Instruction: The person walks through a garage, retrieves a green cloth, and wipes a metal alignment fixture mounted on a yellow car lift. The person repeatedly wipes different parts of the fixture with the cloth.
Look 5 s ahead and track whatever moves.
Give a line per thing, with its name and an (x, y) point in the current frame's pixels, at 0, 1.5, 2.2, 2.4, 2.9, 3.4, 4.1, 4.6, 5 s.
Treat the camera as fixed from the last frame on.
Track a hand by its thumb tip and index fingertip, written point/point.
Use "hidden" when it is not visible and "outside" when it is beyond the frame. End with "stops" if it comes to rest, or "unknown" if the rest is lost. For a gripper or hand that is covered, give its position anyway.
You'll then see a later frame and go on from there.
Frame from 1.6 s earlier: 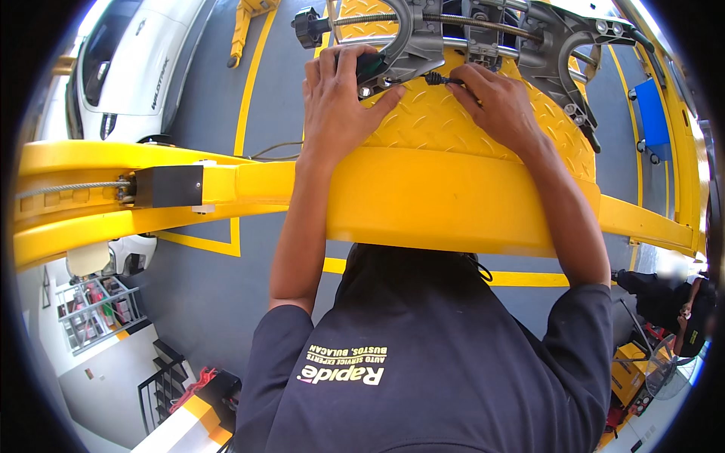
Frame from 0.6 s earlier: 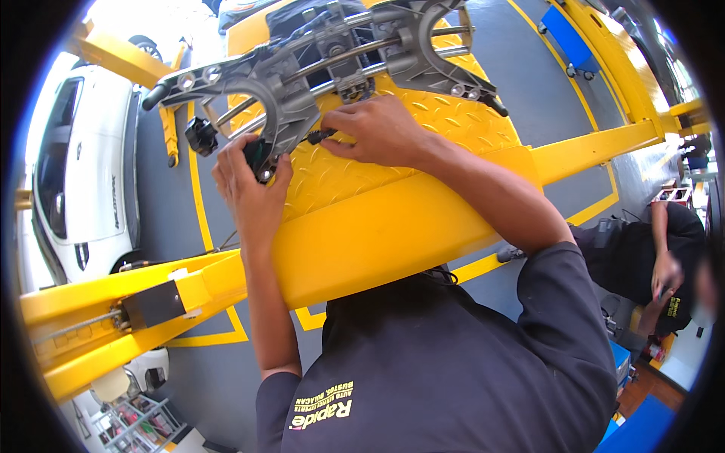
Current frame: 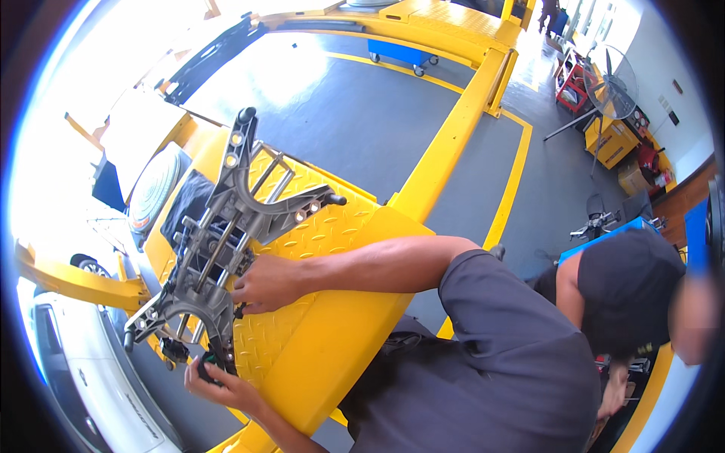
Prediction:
green and dark cloth: (208, 368) (278, 287) (270, 274) (271, 273) (270, 286) (265, 291) (272, 319) stops
left hand: (205, 367)/(196, 361) (230, 346)/(226, 360) (232, 336)/(228, 347) (232, 334)/(226, 345) (234, 334)/(226, 347) (232, 334)/(227, 346) (236, 337)/(230, 344) (237, 344)/(230, 350) (236, 344)/(230, 352)
right hand: (251, 315)/(245, 299) (271, 290)/(265, 265) (278, 276)/(244, 254) (284, 268)/(244, 255) (283, 279)/(250, 270) (262, 299)/(255, 244) (260, 321)/(242, 299) (263, 324)/(250, 303) (259, 326)/(242, 307)

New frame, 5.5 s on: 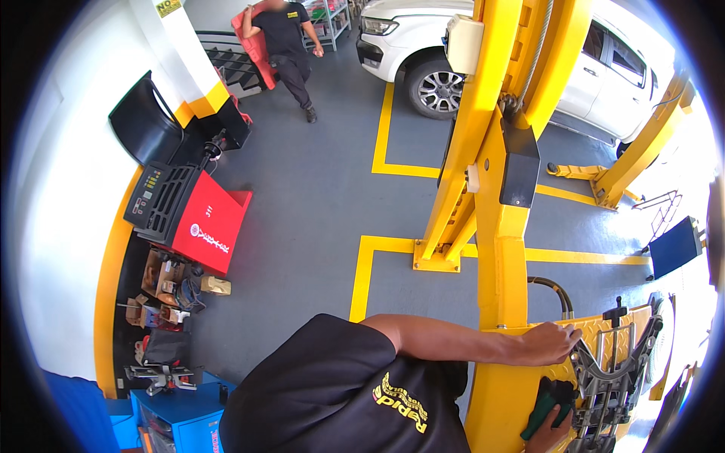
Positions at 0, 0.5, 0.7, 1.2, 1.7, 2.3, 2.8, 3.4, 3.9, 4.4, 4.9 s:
left hand: (565, 348)/(568, 335) (563, 351)/(569, 335) (563, 352)/(571, 336) (567, 348)/(569, 334) (565, 350)/(570, 335) (565, 351)/(569, 334) (566, 364)/(579, 330) (565, 347)/(575, 324) (577, 339)/(571, 322) (584, 319)/(571, 315) (579, 337)/(571, 327)
right hand: (560, 402)/(568, 400) (561, 401)/(571, 399) (559, 401)/(571, 397) (560, 400)/(569, 398) (559, 399)/(571, 401) (557, 406)/(564, 405) (554, 406)/(558, 407) (551, 395)/(554, 396) (551, 395)/(557, 393) (558, 392)/(561, 394) (557, 344)/(562, 353)

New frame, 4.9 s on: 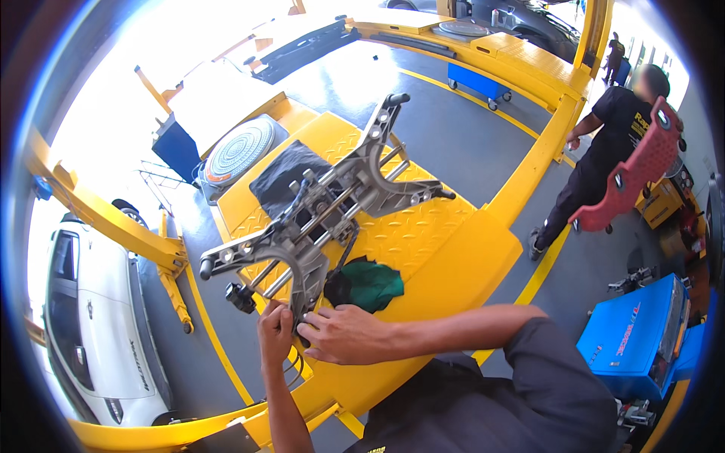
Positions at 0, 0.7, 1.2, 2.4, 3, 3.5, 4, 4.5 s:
green and dark cloth: (365, 284) (365, 284) (365, 284) (365, 284) (365, 284) (365, 284) (359, 284) (392, 288)
metal pin with black grip: (304, 336) (309, 329) (312, 324) (323, 330) (338, 333) (331, 329) (302, 317) (327, 319)
left hand: (289, 308)/(288, 316) (300, 303)/(299, 302) (302, 302)/(296, 310) (285, 295)/(297, 310) (291, 321)/(299, 311) (335, 342)/(340, 320) (312, 330)/(310, 311) (332, 333)/(329, 315)
right hand: (312, 348)/(314, 331) (309, 327)/(312, 319) (310, 332)/(320, 324) (312, 332)/(331, 328) (334, 333)/(336, 333) (346, 335)/(330, 314) (349, 305)/(355, 285) (427, 283)/(408, 271)

